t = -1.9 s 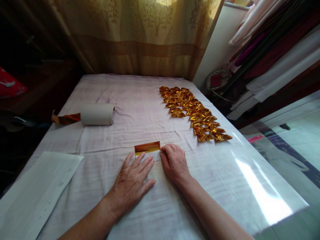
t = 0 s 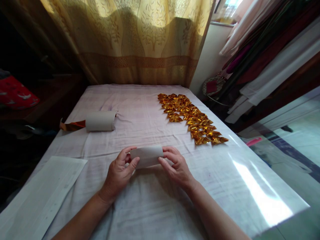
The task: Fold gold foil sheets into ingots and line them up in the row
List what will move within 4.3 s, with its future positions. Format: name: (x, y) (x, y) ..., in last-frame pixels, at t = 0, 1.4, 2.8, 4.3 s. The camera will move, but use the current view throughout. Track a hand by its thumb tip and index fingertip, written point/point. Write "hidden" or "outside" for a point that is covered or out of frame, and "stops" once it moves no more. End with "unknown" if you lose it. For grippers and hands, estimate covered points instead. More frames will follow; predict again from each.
left hand: (138, 158)/(136, 149) (145, 170)/(145, 163) (149, 176)/(150, 162) (152, 176)/(151, 162)
right hand: (160, 158)/(157, 160) (154, 164)/(152, 165) (152, 153)/(151, 154) (155, 157)/(151, 155)

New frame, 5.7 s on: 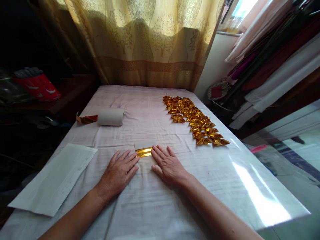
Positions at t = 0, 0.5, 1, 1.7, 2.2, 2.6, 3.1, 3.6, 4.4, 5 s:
gold foil sheet with white backing: (145, 151) (151, 149) (153, 153) (152, 149) (151, 149) (150, 149) (150, 148) (150, 148) (152, 150) (157, 148)
left hand: (137, 167)/(140, 158) (138, 163)/(140, 159) (149, 156)/(150, 154) (148, 152)/(147, 154) (148, 150)/(146, 153) (147, 151)/(145, 153) (147, 151)/(145, 153) (149, 152)/(146, 153) (145, 151)/(147, 151) (152, 153)/(153, 151)
right hand: (150, 167)/(149, 151) (161, 161)/(158, 148) (157, 155)/(153, 150) (151, 153)/(151, 155) (153, 150)/(152, 153) (152, 149)/(152, 153) (154, 149)/(152, 152) (153, 149)/(152, 152) (156, 151)/(154, 152) (168, 150)/(161, 147)

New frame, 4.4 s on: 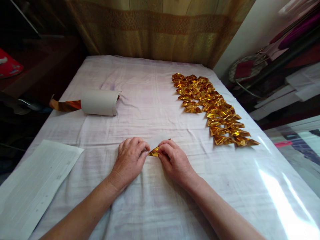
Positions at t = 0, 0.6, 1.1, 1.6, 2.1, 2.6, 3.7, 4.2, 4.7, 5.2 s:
gold foil sheet with white backing: (154, 151) (161, 149) (159, 147) (157, 151) (155, 150) (155, 151) (153, 149) (154, 149) (153, 151) (154, 154)
left hand: (146, 151)/(149, 151) (155, 157)/(157, 153) (149, 152)/(151, 151) (150, 166)/(158, 158) (150, 168)/(159, 159) (151, 167)/(158, 155) (153, 167)/(159, 157) (154, 165)/(159, 157) (147, 156)/(149, 149) (149, 158)/(149, 155)
right hand: (160, 153)/(158, 155) (176, 152)/(167, 149) (169, 149)/(164, 148) (164, 159)/(161, 159) (165, 152)/(165, 153) (163, 149)/(166, 152) (163, 150)/(163, 151) (164, 154)/(157, 151) (158, 160)/(157, 154) (159, 159)/(159, 155)

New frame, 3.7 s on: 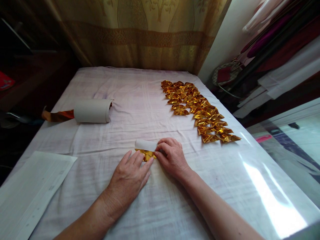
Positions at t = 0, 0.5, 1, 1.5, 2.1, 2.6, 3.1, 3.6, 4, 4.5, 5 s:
gold foil sheet with white backing: (147, 152) (147, 152) (147, 154) (148, 156) (148, 155) (147, 153) (148, 153) (148, 152) (147, 154) (151, 152) (154, 155)
left hand: (147, 169)/(153, 159) (148, 167)/(152, 159) (140, 159)/(143, 152) (142, 160)/(143, 158) (141, 159)/(143, 158) (139, 155)/(139, 155) (140, 157)/(145, 152) (139, 158)/(145, 152) (130, 165)/(138, 159) (154, 175)/(154, 154) (152, 157)/(152, 151)
right hand: (156, 152)/(156, 153) (157, 156)/(151, 154) (152, 162)/(151, 157) (152, 161)/(152, 157) (155, 154)/(154, 156) (154, 151)/(157, 153) (153, 152)/(149, 142) (155, 163)/(152, 147) (154, 163)/(151, 147) (154, 164)/(152, 147) (158, 165)/(157, 151)

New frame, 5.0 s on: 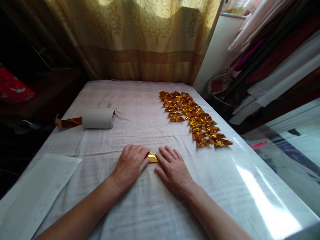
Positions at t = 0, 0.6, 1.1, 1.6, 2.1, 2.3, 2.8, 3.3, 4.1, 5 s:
gold foil sheet with white backing: (152, 157) (152, 159) (146, 158) (144, 157) (141, 156) (141, 157) (141, 156) (141, 157) (143, 157) (141, 154)
left hand: (150, 159)/(150, 154) (152, 164)/(153, 163) (139, 165)/(145, 163) (137, 177)/(145, 168) (138, 178)/(146, 170) (137, 181)/(146, 171) (137, 183)/(146, 172) (139, 184)/(148, 172) (141, 182)/(148, 173) (135, 164)/(136, 161)
right hand: (156, 167)/(155, 154) (165, 164)/(153, 154) (155, 164)/(149, 164) (151, 167)/(149, 168) (150, 164)/(147, 164) (149, 163)/(147, 164) (146, 162)/(146, 163) (146, 163)/(146, 162) (150, 151)/(147, 154) (149, 156)/(146, 156)

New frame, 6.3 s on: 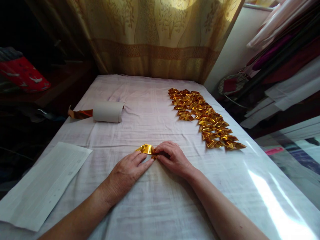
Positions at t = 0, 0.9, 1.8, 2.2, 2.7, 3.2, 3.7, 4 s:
left hand: (142, 165)/(153, 160) (148, 172)/(153, 164) (148, 173)/(154, 162) (149, 174)/(153, 162) (149, 174)/(153, 162) (148, 174)/(153, 165) (136, 158)/(141, 160) (135, 158)/(139, 154)
right hand: (158, 155)/(155, 154) (158, 160)/(157, 161) (160, 156)/(159, 156) (157, 157)/(155, 156) (158, 156)/(155, 156) (159, 156)/(155, 156) (155, 157)/(152, 159) (154, 161)/(150, 160)

